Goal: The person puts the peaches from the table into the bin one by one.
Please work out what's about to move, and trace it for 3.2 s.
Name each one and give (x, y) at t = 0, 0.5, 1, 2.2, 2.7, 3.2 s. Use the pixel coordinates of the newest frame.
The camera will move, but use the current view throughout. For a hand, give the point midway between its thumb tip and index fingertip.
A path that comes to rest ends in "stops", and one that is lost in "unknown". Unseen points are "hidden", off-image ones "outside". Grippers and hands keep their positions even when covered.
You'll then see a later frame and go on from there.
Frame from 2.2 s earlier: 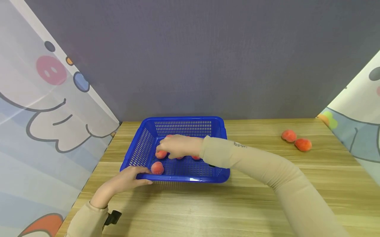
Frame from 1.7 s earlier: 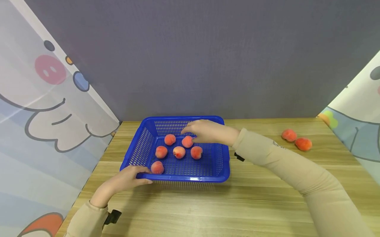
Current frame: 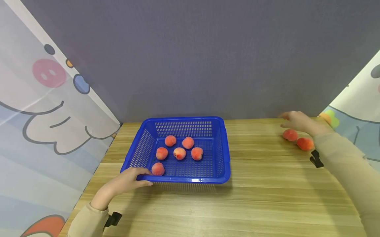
pinkish-red peach: (290, 135) (290, 135) (288, 135) (283, 128) (271, 120) (254, 116)
right hand: (284, 122) (285, 129) (289, 132) (287, 132) (271, 122) (254, 118)

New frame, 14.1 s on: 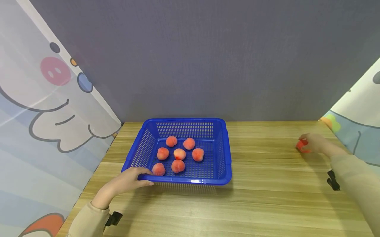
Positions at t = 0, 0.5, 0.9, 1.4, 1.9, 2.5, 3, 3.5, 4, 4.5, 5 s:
red-orange peach: (303, 146) (294, 135) (285, 125) (264, 122) (244, 127) (218, 133) (198, 144) (196, 155) (193, 165) (196, 169) (197, 172)

